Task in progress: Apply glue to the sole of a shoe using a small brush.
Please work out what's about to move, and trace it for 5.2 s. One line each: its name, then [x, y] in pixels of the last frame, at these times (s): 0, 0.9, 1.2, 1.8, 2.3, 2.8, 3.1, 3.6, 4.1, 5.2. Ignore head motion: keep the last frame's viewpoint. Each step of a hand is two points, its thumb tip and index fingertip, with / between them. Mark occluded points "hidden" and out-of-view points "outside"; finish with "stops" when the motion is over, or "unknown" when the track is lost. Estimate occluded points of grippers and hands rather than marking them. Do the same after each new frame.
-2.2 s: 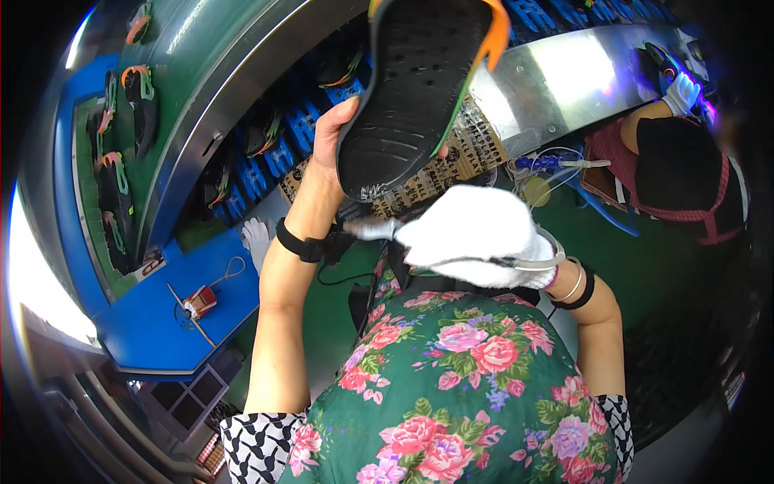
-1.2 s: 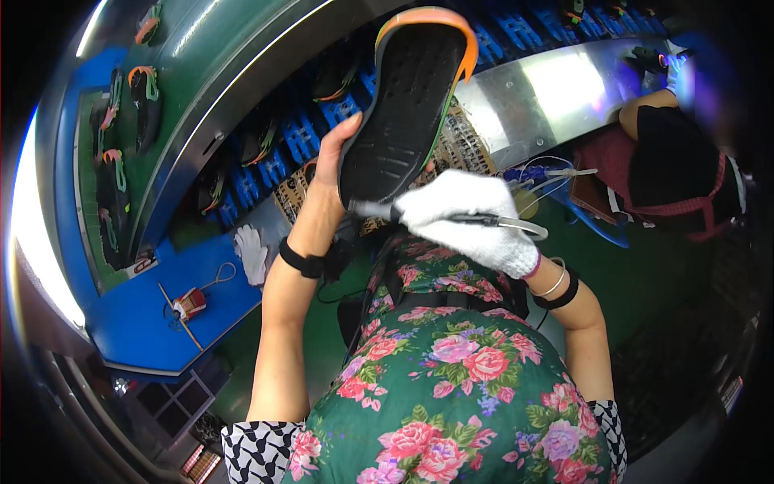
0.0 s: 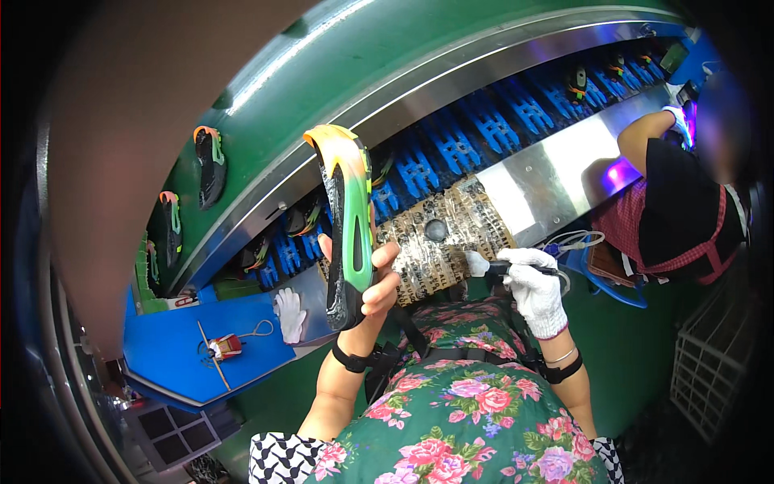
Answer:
black shoe sole with orange and green trim: [346, 224] [294, 81] [294, 81] [276, 89] [281, 82] [287, 73] stops
black shoe sole with orange and green trim: hidden hidden hidden hidden outside outside outside [429, 229] [463, 264] [463, 224]
small glue brush with tube: [501, 267] [487, 252] [494, 244] [504, 227] [524, 216] [533, 225] [533, 215] [533, 200] [486, 233] [483, 184]
left hand: [320, 238]/[365, 205] [258, 115]/[313, 89] [305, 90]/[334, 76] [281, 102]/[231, 112] [354, 20]/[321, 7] outside outside [367, 167]/[359, 147] [411, 239]/[479, 255] [405, 230]/[458, 200]
right hand: [517, 273]/[515, 260] [493, 256]/[489, 244] [505, 248]/[499, 235] [520, 231]/[513, 218] [531, 221]/[526, 209] [538, 229]/[533, 221] [536, 220]/[529, 209] [551, 219]/[541, 208] [500, 251]/[494, 238] [473, 245]/[463, 213]

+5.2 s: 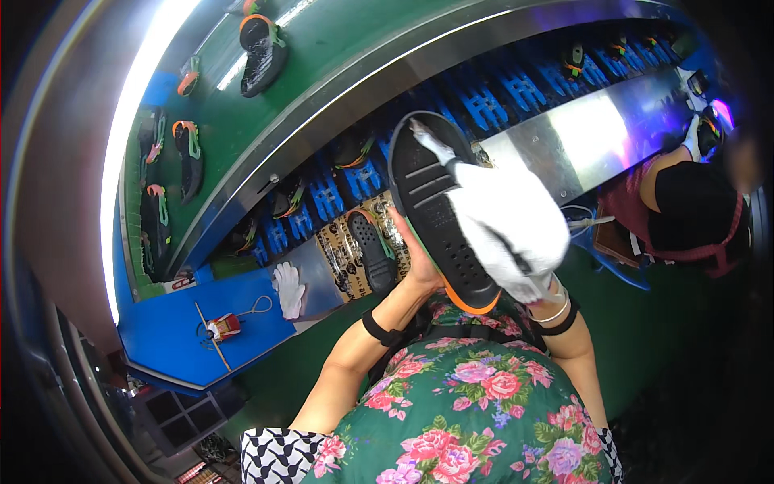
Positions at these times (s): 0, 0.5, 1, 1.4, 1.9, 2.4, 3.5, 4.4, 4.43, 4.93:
black shoe sole with orange and green trim: [440, 208] [429, 173] [417, 186] [416, 189] [427, 177] [420, 171] [448, 151] [442, 135] [443, 135] [460, 131]
small glue brush with tube: [460, 167] [436, 195] [437, 217] [451, 207] [447, 234] [462, 237] [473, 242] [473, 240] [475, 237] [478, 235]
left hand: [382, 212]/[441, 179] [378, 209]/[435, 184] [377, 204]/[425, 184] [365, 198]/[431, 185] [351, 196]/[455, 208] [359, 189]/[438, 190] [372, 175]/[443, 173] [376, 178]/[448, 168] [378, 179]/[450, 168] [361, 158]/[457, 155]
right hand: [449, 232]/[437, 199] [450, 240]/[437, 219] [456, 244]/[450, 223] [464, 248]/[453, 233] [453, 270]/[444, 255] [474, 267]/[469, 252] [484, 267]/[481, 253] [489, 267]/[482, 252] [489, 268]/[482, 253] [491, 270]/[486, 260]

